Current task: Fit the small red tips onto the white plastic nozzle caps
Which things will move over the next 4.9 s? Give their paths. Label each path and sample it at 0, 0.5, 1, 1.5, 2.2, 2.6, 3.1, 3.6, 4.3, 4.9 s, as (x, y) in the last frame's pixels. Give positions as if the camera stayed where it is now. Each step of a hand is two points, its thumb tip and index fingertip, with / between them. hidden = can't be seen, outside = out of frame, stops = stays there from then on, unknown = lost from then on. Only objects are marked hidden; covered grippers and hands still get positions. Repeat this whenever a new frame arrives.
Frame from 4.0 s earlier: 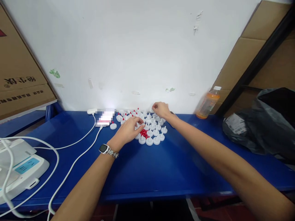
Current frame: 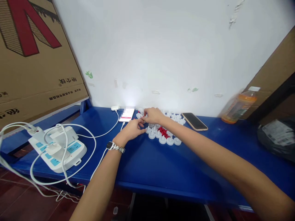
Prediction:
white nozzle cap: (144, 118) (154, 116) (161, 118) (156, 122) (142, 118) hidden hidden hidden hidden hidden
white nozzle cap: hidden hidden hidden hidden hidden (143, 117) (157, 119) (163, 121) (162, 120) (152, 118)
small red tip: hidden hidden hidden (163, 119) (144, 118) (139, 112) hidden hidden hidden hidden
left hand: (147, 130)/(146, 126) (155, 121)/(153, 111) (161, 118)/(161, 117) (160, 125)/(157, 119) (144, 123)/(148, 121) (138, 117)/(140, 116) (161, 120)/(160, 119) (165, 125)/(162, 116) (159, 112)/(157, 125) (156, 121)/(153, 117)
right hand: (143, 118)/(145, 117) (156, 112)/(159, 119) (171, 111)/(173, 123) (164, 120)/(163, 120) (148, 119)/(147, 120) (145, 117)/(145, 117) (160, 124)/(161, 121) (166, 113)/(168, 124) (168, 116)/(173, 125) (159, 118)/(158, 117)

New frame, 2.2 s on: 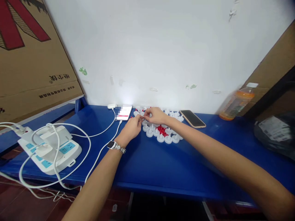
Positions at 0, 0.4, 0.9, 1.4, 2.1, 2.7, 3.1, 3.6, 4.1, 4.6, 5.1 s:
white nozzle cap: hidden (140, 116) (154, 117) (160, 119) (159, 118) (149, 116) (141, 114) hidden hidden hidden hidden
white nozzle cap: hidden hidden hidden hidden hidden hidden hidden (148, 114) (150, 111) (160, 118) (163, 118)
small red tip: (141, 116) (136, 110) hidden hidden hidden hidden hidden hidden hidden hidden hidden
small red tip: hidden hidden hidden hidden hidden (155, 115) (142, 110) hidden hidden hidden hidden
left hand: (141, 122)/(145, 120) (134, 116)/(136, 114) (158, 118)/(157, 117) (162, 124)/(159, 114) (156, 110)/(154, 123) (153, 119)/(150, 115) (145, 119)/(144, 115) (147, 121)/(147, 118) (148, 121)/(148, 117) (163, 124)/(163, 114) (165, 122)/(162, 115)
right hand: (145, 117)/(145, 119) (142, 115)/(142, 115) (157, 122)/(158, 119) (163, 111)/(165, 122) (165, 114)/(170, 123) (156, 116)/(155, 115) (149, 112)/(149, 114) (148, 113)/(148, 114) (151, 108)/(152, 109) (165, 115)/(167, 121) (168, 112)/(170, 124)

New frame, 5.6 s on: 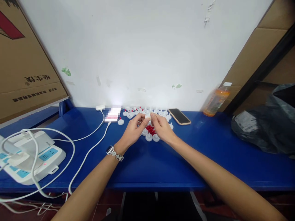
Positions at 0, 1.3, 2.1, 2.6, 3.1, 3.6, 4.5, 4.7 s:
white nozzle cap: hidden hidden (141, 112) (147, 117) (150, 118) (148, 120) (143, 119) (144, 121)
left hand: (149, 119)/(148, 119) (138, 118)/(140, 114) (137, 118)/(139, 117) (148, 122)/(147, 115) (150, 124)/(149, 115) (147, 117)/(142, 127) (146, 122)/(144, 117) (147, 124)/(145, 118)
right hand: (151, 113)/(153, 124) (142, 108)/(142, 109) (142, 109)/(144, 110) (151, 114)/(152, 117) (153, 113)/(155, 124) (150, 115)/(154, 126) (152, 122)/(152, 125) (149, 119)/(147, 119)

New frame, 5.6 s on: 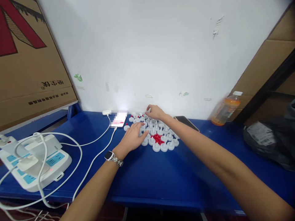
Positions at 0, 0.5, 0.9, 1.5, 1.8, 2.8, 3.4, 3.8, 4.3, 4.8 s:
white nozzle cap: (146, 116) (148, 116) (156, 126) (151, 126) (149, 126) hidden hidden hidden hidden hidden
white nozzle cap: hidden hidden hidden hidden hidden hidden (146, 119) (153, 125) (158, 125) (151, 124)
left hand: (148, 131)/(146, 124) (149, 128)/(146, 117) (158, 132)/(157, 123) unknown
right hand: (146, 114)/(147, 112) (151, 113)/(152, 115) (160, 120)/(163, 132) (166, 117)/(173, 128) (158, 133)/(162, 135) (145, 115)/(145, 114) (148, 114)/(149, 116) (155, 122)/(159, 129) (161, 121)/(166, 131) (161, 131)/(162, 136)

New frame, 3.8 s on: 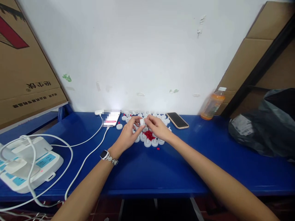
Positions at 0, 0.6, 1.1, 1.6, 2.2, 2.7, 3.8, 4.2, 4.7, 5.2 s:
white nozzle cap: (142, 122) (146, 122) (140, 121) (144, 125) (138, 118) hidden hidden hidden hidden hidden
white nozzle cap: hidden hidden hidden hidden hidden (136, 117) (141, 123) (145, 123) (144, 124) (138, 123)
small red tip: (158, 149) (158, 149) (158, 149) (158, 149) (139, 115) hidden hidden hidden hidden hidden
left hand: (144, 127)/(142, 119) (146, 121)/(145, 127) (143, 125)/(141, 121) (146, 127)/(143, 122) (139, 125)/(135, 121) (135, 127)/(135, 125) (142, 125)/(145, 120) (147, 129)/(146, 118) (143, 119)/(142, 131) (141, 124)/(138, 122)
right hand: (144, 119)/(148, 126) (150, 118)/(154, 127) (151, 127)/(152, 132) (158, 148)/(159, 149) (140, 117)/(141, 117) (137, 116)/(136, 117) (144, 124)/(146, 122) (147, 116)/(150, 127) (147, 118)/(150, 129) (148, 130)/(149, 129)

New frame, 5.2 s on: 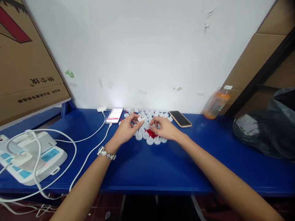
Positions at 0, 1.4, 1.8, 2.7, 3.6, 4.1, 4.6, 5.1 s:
white nozzle cap: (141, 120) (125, 116) hidden hidden hidden hidden hidden hidden
white nozzle cap: hidden (131, 123) (136, 117) (147, 122) (147, 123) (149, 121) (147, 124) (148, 124)
left hand: (144, 121)/(141, 119) (129, 128)/(129, 117) (138, 121)/(137, 115) (146, 118)/(143, 126) (145, 118)/(144, 128) (148, 118)/(145, 126) (147, 117)/(144, 130) (148, 117)/(142, 129)
right hand: (151, 127)/(152, 127) (131, 121)/(130, 121) (139, 115)/(141, 117) (150, 117)/(154, 127) (150, 120)/(156, 129) (152, 119)/(157, 128) (153, 122)/(157, 130) (152, 122)/(158, 130)

